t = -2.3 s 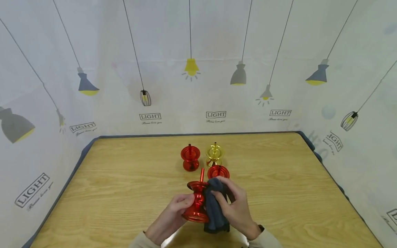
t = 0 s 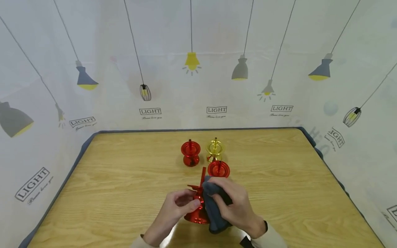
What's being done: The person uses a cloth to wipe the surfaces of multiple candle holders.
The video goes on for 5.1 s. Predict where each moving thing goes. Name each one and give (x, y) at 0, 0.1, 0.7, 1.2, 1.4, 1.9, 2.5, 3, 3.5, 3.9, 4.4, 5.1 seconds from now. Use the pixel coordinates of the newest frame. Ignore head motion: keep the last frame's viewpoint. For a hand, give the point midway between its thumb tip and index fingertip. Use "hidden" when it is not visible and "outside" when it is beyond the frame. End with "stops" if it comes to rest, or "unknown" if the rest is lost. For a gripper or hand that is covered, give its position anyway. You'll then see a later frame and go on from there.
red metal candle holder: (200, 200) (200, 200) (199, 199) (195, 199) (197, 200) (195, 199) (200, 200) (190, 194) (200, 194) (202, 195) (199, 193) (199, 196)
dark blue-gray cloth: (215, 206) (216, 206) (214, 203) (213, 206) (213, 203) (213, 204) (216, 203) (215, 199) (220, 215) (222, 219) (218, 213) (219, 218)
left hand: (202, 194) (202, 194) (202, 192) (200, 191) (201, 192) (200, 189) (202, 193) (193, 186) (202, 185) (203, 188) (199, 185) (201, 189)
right hand: (209, 183) (209, 183) (209, 182) (208, 181) (207, 183) (207, 183) (209, 185) (222, 178) (219, 193) (217, 194) (214, 188) (214, 190)

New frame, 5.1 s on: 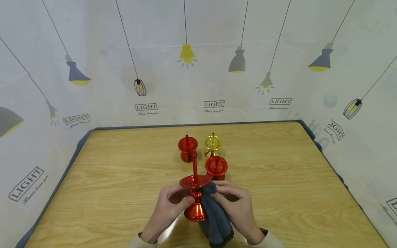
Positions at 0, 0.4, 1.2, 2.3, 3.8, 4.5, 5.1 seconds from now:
red metal candle holder: (196, 194) (197, 187) (200, 186) (197, 188) (199, 188) stops
left hand: (198, 186) (198, 184) (201, 184) (198, 181) (202, 182) (200, 179) (199, 176)

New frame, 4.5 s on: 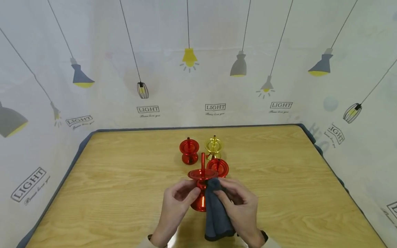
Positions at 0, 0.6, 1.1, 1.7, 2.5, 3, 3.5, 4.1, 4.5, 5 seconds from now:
red metal candle holder: (202, 186) (201, 188) (198, 187) (199, 189) (200, 188) (195, 190) (195, 188) (195, 189) (198, 190) (200, 188)
left hand: (202, 181) (200, 178) (199, 180) (201, 183) (200, 184) (196, 183) (197, 180) (194, 183) (199, 184) (200, 186)

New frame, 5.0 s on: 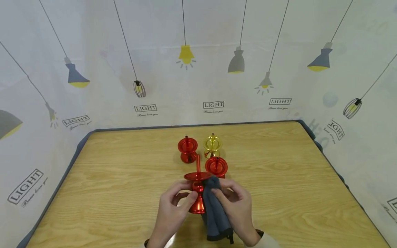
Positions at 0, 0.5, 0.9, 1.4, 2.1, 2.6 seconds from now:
red metal candle holder: (198, 187) (196, 193) (197, 189) (192, 185) (187, 171) (187, 172)
dark blue-gray cloth: (216, 209) (215, 214) (211, 213) (214, 209) (266, 215) (247, 211)
left hand: (198, 185) (197, 184) (200, 186) (193, 178) (188, 169) (185, 172)
right hand: (212, 184) (212, 187) (211, 187) (219, 184) (269, 188) (229, 195)

